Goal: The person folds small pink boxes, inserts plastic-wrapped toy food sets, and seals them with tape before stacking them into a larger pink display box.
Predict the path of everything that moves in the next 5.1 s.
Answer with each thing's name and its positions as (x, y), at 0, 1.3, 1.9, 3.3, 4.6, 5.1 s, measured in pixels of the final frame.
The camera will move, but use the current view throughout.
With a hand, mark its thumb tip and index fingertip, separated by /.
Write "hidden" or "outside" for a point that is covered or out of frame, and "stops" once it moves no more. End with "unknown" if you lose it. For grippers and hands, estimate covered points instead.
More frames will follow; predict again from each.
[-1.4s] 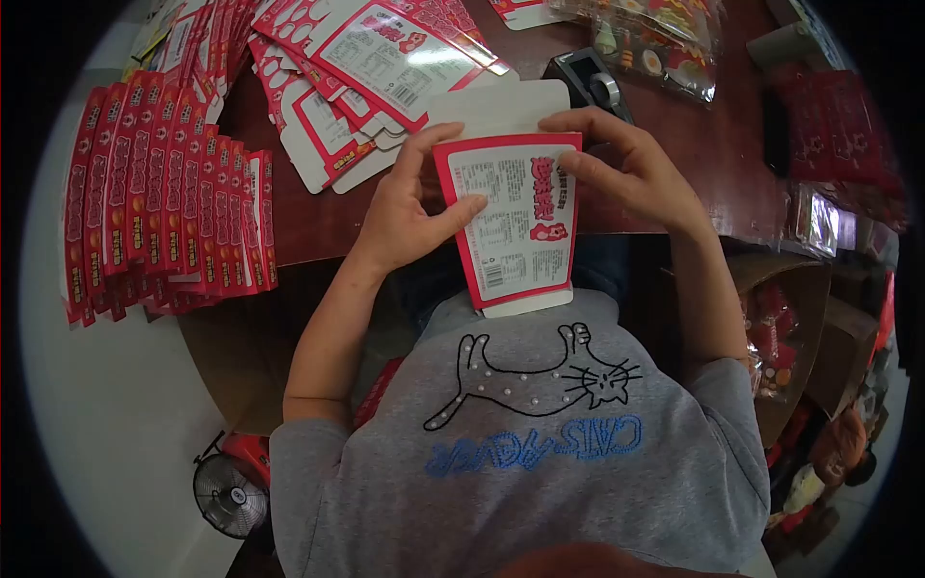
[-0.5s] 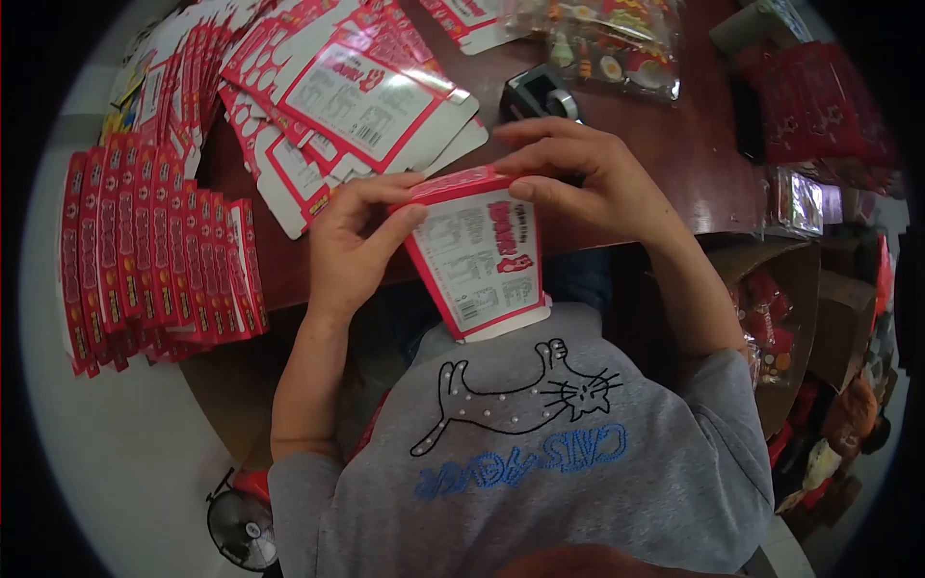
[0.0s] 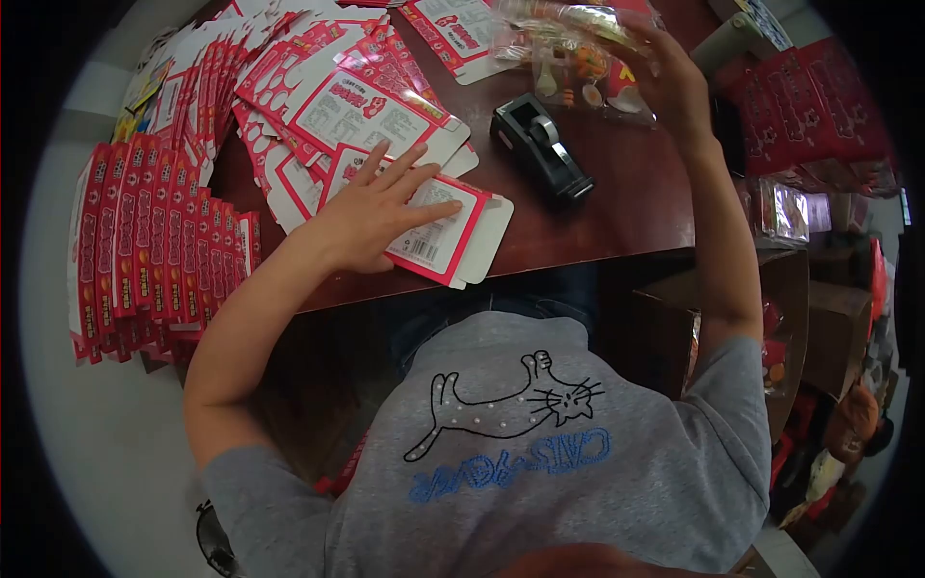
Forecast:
small pink and white box: (408, 217) (483, 271) (482, 275) (429, 235) (455, 243) (410, 223)
left hand: (388, 258)/(454, 199) (457, 250)/(417, 178) (441, 219)/(434, 212) (456, 249)/(441, 170) (462, 296)/(484, 229) (386, 280)/(460, 259)
right hand: (627, 57)/(620, 25) (552, 212)/(541, 171) (516, 210)/(512, 204) (581, 177)/(578, 175) (547, 231)/(560, 217) (591, 191)/(584, 192)

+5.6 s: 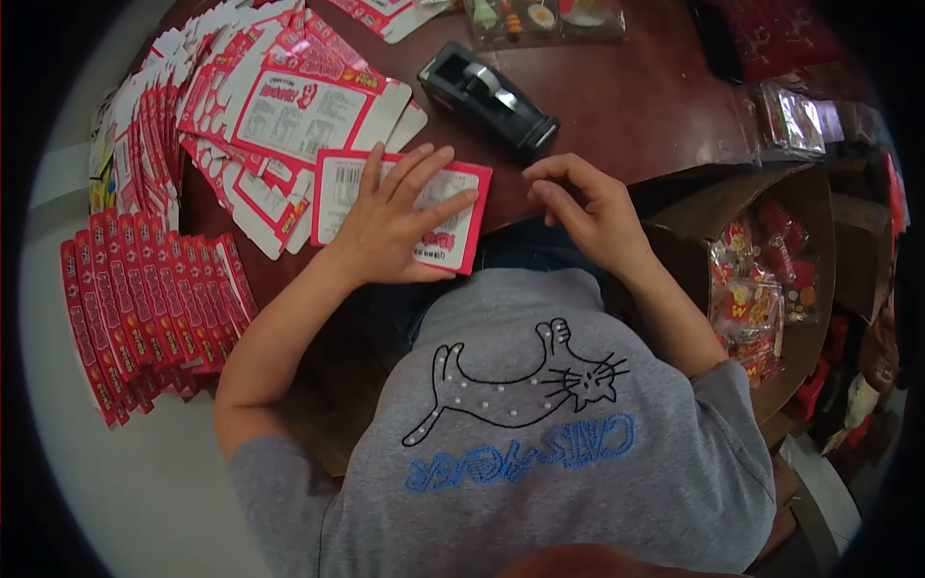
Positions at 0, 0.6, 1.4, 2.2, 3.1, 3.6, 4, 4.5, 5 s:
small pink and white box: (400, 210) (398, 206) (58, 301) (69, 334) stops
plastic-wrapped toy food set: (546, 17) (546, 17) (540, 1) (633, 58) (832, 179) (845, 154) (840, 155) (818, 143) (807, 115)
left hand: (452, 269)/(472, 194) (437, 265)/(463, 219) unknown
right hand: (546, 182)/(541, 172) (487, 213)/(495, 196) (557, 29)/outside (665, 26)/(658, 24) (844, 205)/(836, 191) (850, 191)/(848, 187) (844, 193)/(842, 188) (827, 153)/(820, 154) (813, 136)/(826, 147)

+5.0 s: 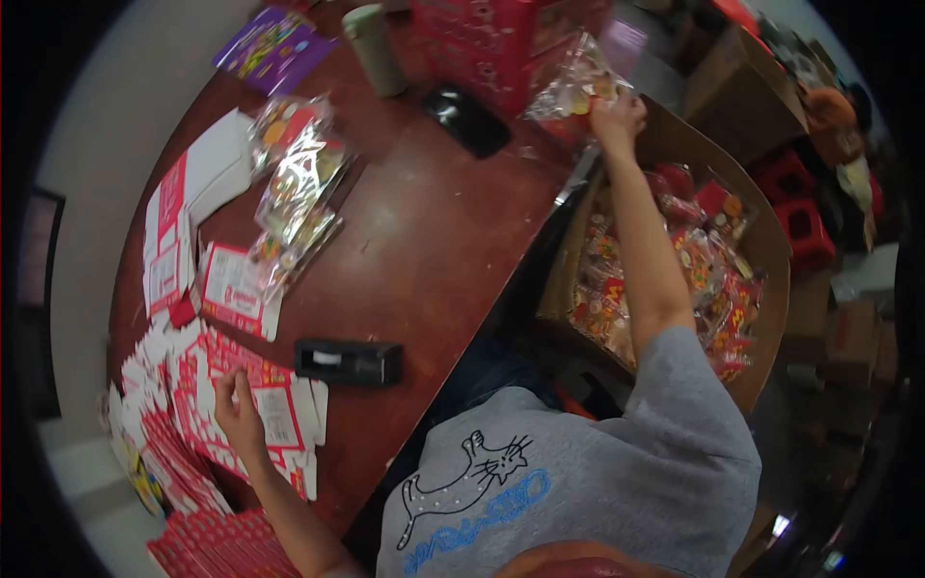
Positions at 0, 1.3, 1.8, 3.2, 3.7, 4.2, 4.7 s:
small pink and white box: (263, 413) (242, 404) (311, 449) (375, 463) (370, 467) (331, 460) (324, 468)
plastic-wrapped toy food set: (578, 87) (538, 145) stops
plastic-wrapped toy food set: (303, 185) (303, 185) (303, 185) (303, 185) (303, 185) (302, 191) (327, 283)
left hand: (239, 376)/(240, 371) (256, 486)/(238, 493) (272, 514)/(267, 455) (280, 483)/(277, 467) (287, 478)/(286, 473) (315, 520)/(269, 494) (349, 506)/(285, 463)
right hand: (601, 97)/(621, 86) (229, 408)/(219, 385) (297, 443)/(293, 419) (311, 450)/(288, 430) (290, 456)/(297, 441) (309, 204)/(271, 197) (279, 283)/(259, 259)

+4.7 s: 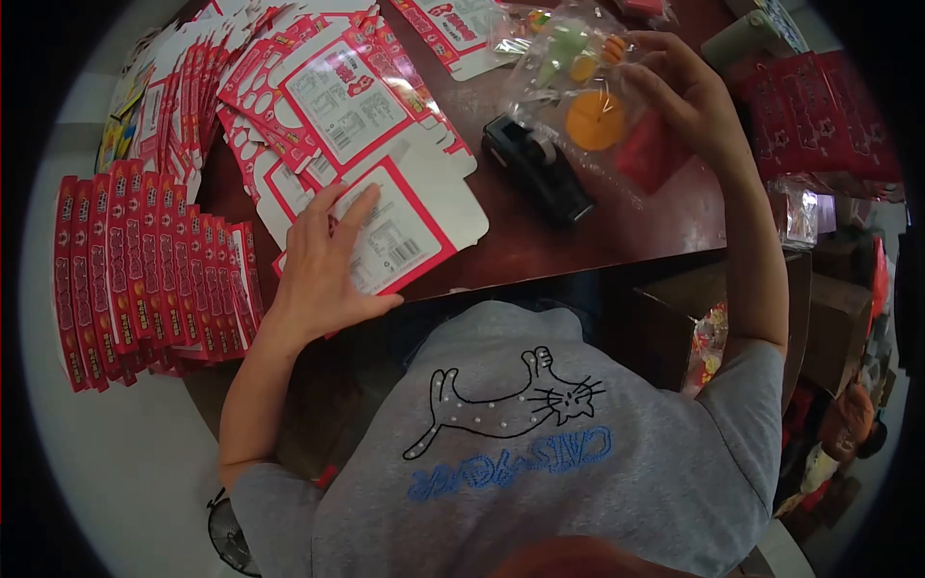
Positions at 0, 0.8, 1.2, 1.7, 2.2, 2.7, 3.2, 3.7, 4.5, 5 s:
small pink and white box: (369, 238) (415, 235) (407, 242) (476, 297) (464, 295) (471, 294) (414, 245) (441, 243) (442, 260) (439, 252)
plastic-wrapped toy food set: (600, 104) (467, 171) (409, 176) hidden hidden hidden hidden hidden hidden hidden
black tape dispenser: (538, 171) (538, 171) (538, 171) (538, 171) (538, 171) (538, 171) (532, 130) (547, 146) (547, 146) (553, 163)
left hand: (387, 303)/(377, 196) (446, 293)/(383, 193) (463, 276)/(343, 203) (419, 250)/(395, 199) (409, 223)/(400, 211) (429, 247)/(420, 221) (470, 215)/(457, 158) (477, 278)/(491, 211) (462, 305)/(509, 259) (463, 295)/(477, 230)
right hand: (637, 67)/(632, 33) (521, 261)/(535, 154) (504, 247)/(582, 146) (531, 240)/(518, 205) (495, 203)/(496, 199) (567, 259)/(588, 186) (570, 158)/(584, 136) (594, 183)/(594, 184) (538, 255)/(521, 233) (570, 232)/(617, 184)

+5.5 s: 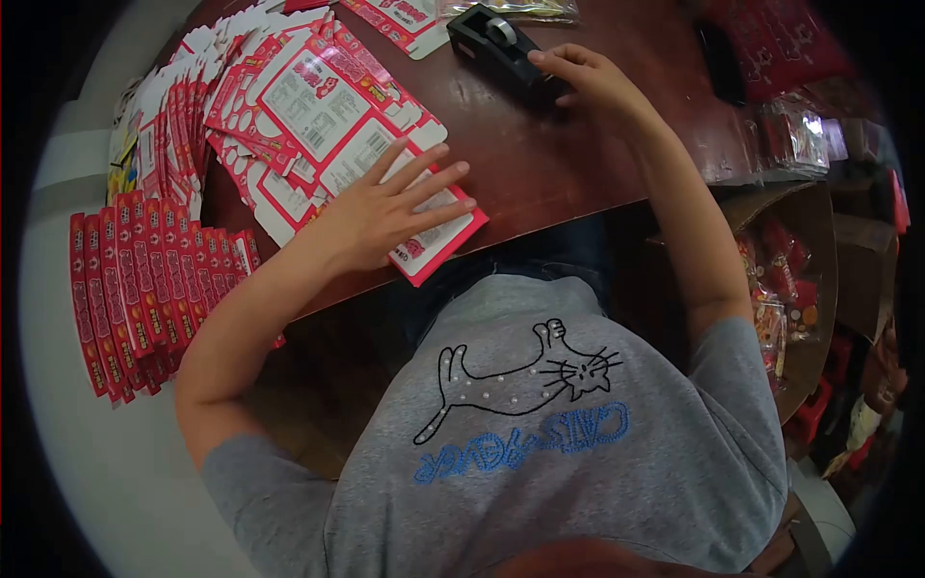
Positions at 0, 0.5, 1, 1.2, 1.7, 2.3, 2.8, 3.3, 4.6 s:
small pink and white box: (402, 199) (413, 199) (413, 201) (413, 202) (61, 338) (68, 308) stops
small pink and white box: (315, 104) (315, 104) (315, 104) (315, 104) (311, 103) (333, 84) (406, 171) (473, 205) (430, 240)
left hand: (392, 234)/(460, 190) (463, 246)/(470, 158) (455, 245)/(480, 183) (453, 244)/(477, 185) unknown
right hand: (530, 64)/(537, 69) (582, 102)/(584, 92) (495, 172)/(483, 150) (495, 174)/(495, 150) (376, 121)/(378, 54) (363, 59)/(371, 45) (460, 131)/(460, 116) (452, 120)/(467, 75) (458, 125)/(424, 91)

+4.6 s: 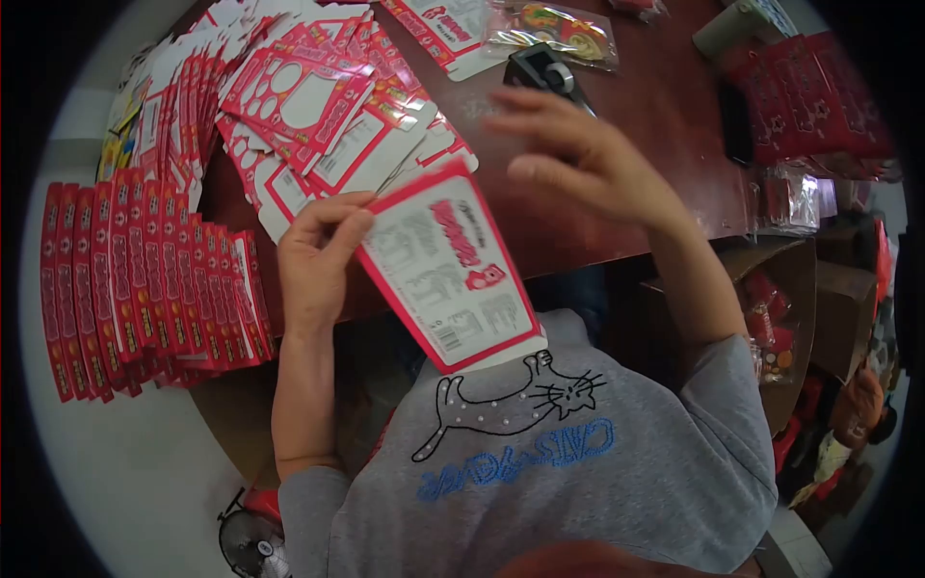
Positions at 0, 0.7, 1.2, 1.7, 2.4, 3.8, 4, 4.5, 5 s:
small pink and white box: (448, 270) (417, 172) (431, 229) (492, 267) (488, 306) (469, 245) (458, 240) (457, 252) (453, 252)
plastic-wrapped toy food set: (554, 33) (611, 66) (529, 168) hidden hidden hidden hidden hidden hidden
black tape dispenser: (548, 81) (548, 81) (548, 81) (548, 81) (548, 81) (560, 104) (565, 115) stops
left hand: (360, 215)/(356, 208) (427, 233)/(414, 125) (446, 284)/(418, 184) (467, 249)/(406, 179) (436, 216)/(424, 206) (531, 250)/(484, 162) (498, 251)/(486, 172) (463, 299)/(514, 242) (463, 297)/(516, 247)
right hand: (521, 173)/(490, 129) (662, 32)/(646, 6) (599, 104)/(595, 66) (550, 210)/(546, 155) (518, 199)/(516, 194) (603, 118)/(596, 122) (602, 119)/(592, 118) (579, 210)/(570, 195) (544, 237)/(540, 212)

